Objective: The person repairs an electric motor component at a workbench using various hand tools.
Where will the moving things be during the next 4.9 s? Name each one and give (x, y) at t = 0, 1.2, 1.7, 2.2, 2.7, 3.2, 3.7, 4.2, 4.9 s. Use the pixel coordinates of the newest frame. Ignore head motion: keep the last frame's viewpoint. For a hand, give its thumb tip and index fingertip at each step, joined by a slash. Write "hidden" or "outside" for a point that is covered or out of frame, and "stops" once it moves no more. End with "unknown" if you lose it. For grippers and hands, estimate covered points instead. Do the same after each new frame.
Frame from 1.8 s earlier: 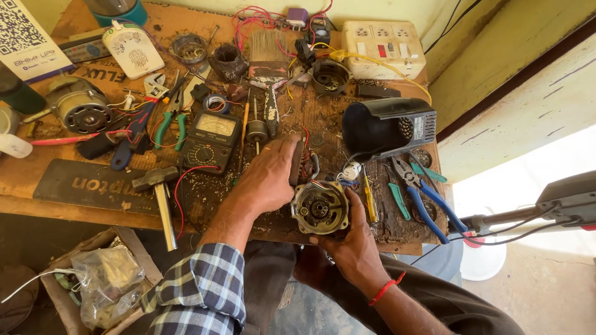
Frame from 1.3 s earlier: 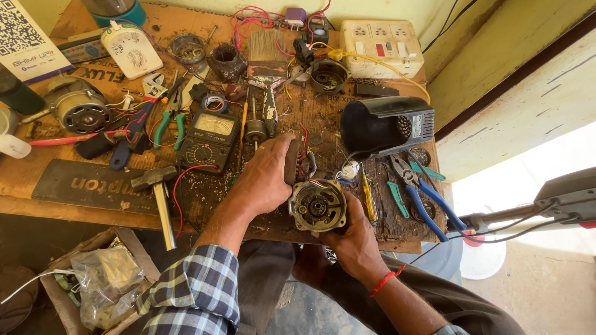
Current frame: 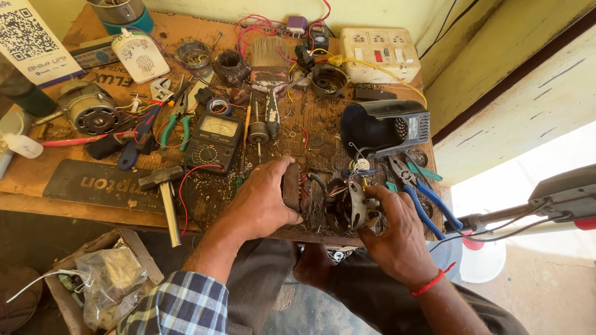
round metal motor end cover: (354, 207) (354, 218) (355, 219) (328, 221) (328, 221) (328, 221) (328, 221) (328, 221) (313, 221)
motor stator with copper windings: (295, 189) (303, 198) (305, 198) (313, 199) (316, 201) (315, 201) (303, 195) (298, 189) hidden
wire bundle with blue and white components: (359, 168) (359, 168) (359, 168) (354, 179) (354, 175) (359, 176) (358, 176) (354, 176) (346, 177)
left hand: (298, 222)/(287, 156) (302, 230)/(292, 167) (306, 230)/(295, 168) (313, 235)/(300, 170) (310, 234)/(303, 169) (307, 232)/(302, 174) (290, 221)/(293, 163) (296, 217)/(288, 158) (321, 207)/(324, 200)
right hand: (361, 231)/(368, 190) (375, 228)/(373, 183) (376, 190)/(378, 190) (353, 193)/(352, 197) (359, 185)/(358, 183) (363, 185)/(368, 190) (360, 187)/(357, 186) (352, 190)/(349, 188) (352, 193)/(345, 188)

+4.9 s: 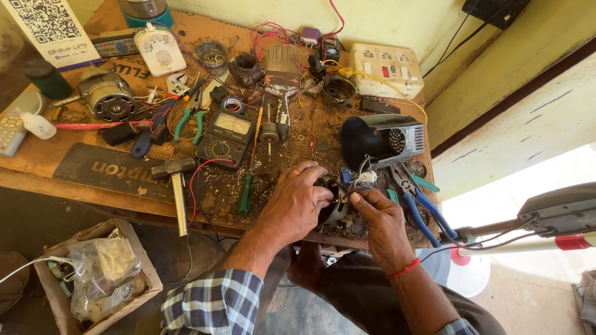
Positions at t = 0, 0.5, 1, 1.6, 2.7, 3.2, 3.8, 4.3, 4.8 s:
round metal motor end cover: (337, 208) (339, 209) (343, 208) (349, 210) (347, 209) (352, 210) (350, 210) (350, 207) (345, 205)
wire bundle with blue and white components: (359, 177) (361, 175) (367, 175) (363, 174) (370, 173) (375, 172) (376, 172) (354, 172) (354, 172)
left hand: (325, 208)/(329, 202) (329, 205)/(331, 202) (330, 205)/(332, 198) (332, 207)/(337, 202) (333, 206)/(339, 201) (334, 203)/(335, 188) stops
right hand: (356, 196)/(349, 192) (352, 195)/(349, 190) (357, 194)/(354, 189) (354, 199)/(351, 193) (356, 199)/(354, 192) (360, 195)/(356, 190) (363, 193)/(358, 190) (340, 225)/(353, 181) (326, 233)/(346, 183)

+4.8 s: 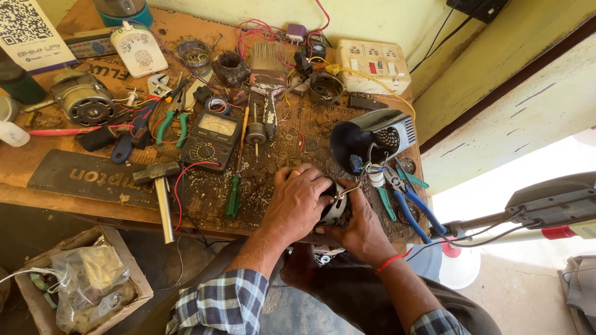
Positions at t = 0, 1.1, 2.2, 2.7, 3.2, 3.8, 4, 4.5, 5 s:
round metal motor end cover: (336, 205) (340, 205) (342, 205) (343, 207) (340, 209) (339, 207) (339, 207) (345, 211) (351, 207)
left hand: (329, 201)/(328, 187) (324, 198)/(325, 184) (328, 202)/(328, 192) (329, 199)/(326, 191) (324, 202)/(327, 200) (322, 200)/(326, 193) stops
right hand: (319, 231)/(338, 180) (330, 230)/(346, 180) (338, 226)/(343, 181) (339, 225)/(341, 182) (325, 236)/(345, 182) (328, 233)/(352, 176) (329, 234)/(354, 179) (345, 225)/(338, 203) (369, 208)/(349, 192)

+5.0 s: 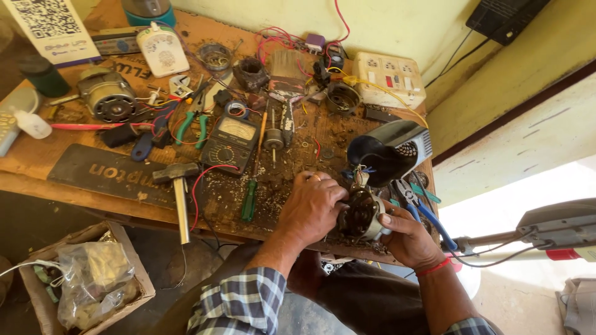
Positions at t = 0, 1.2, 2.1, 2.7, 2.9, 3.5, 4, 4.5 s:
left hand: (336, 206)/(341, 198) (339, 206)/(341, 205) (348, 198)/(340, 204) (350, 196)/(340, 210) (350, 195)/(338, 207) (345, 201)/(340, 206) (347, 196)/(340, 204) (343, 203)/(338, 205)
right hand: (382, 216)/(360, 199) (369, 217)/(356, 198) (365, 220)/(357, 199) (361, 221)/(355, 194) (359, 223)/(357, 191) (360, 226)/(356, 191) (362, 228)/(353, 193) (350, 236)/(355, 189)

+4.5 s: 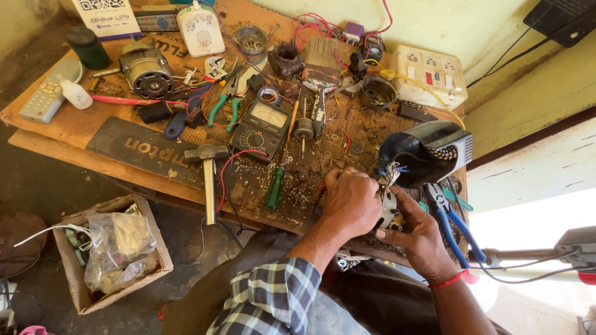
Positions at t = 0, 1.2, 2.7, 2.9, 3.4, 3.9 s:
right hand: (379, 235)/(387, 188) (390, 228)/(382, 194) (369, 231)/(392, 188) (373, 226)/(392, 190) (408, 206)/(384, 201) (410, 205)/(387, 207)

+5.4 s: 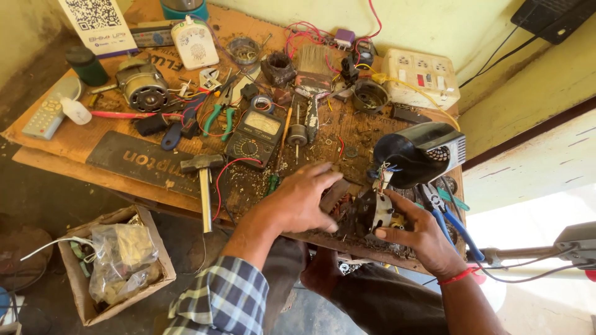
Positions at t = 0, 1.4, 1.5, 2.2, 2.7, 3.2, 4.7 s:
wire bundle with blue and white components: (382, 174) (392, 174) (395, 175) (398, 179) (400, 179) (393, 181) (398, 175)
left hand: (340, 225)/(342, 170) (379, 244)/(371, 184) (378, 248)/(374, 182) (387, 231)/(376, 195) (385, 220)/(372, 197) (374, 249)/(373, 189) (379, 243)/(376, 191)
right hand: (378, 232)/(385, 191) (385, 201)/(381, 195) (385, 201)/(382, 198) (384, 205)/(385, 203) (382, 205)/(388, 205) (383, 208)/(381, 205) (382, 203)/(384, 195)

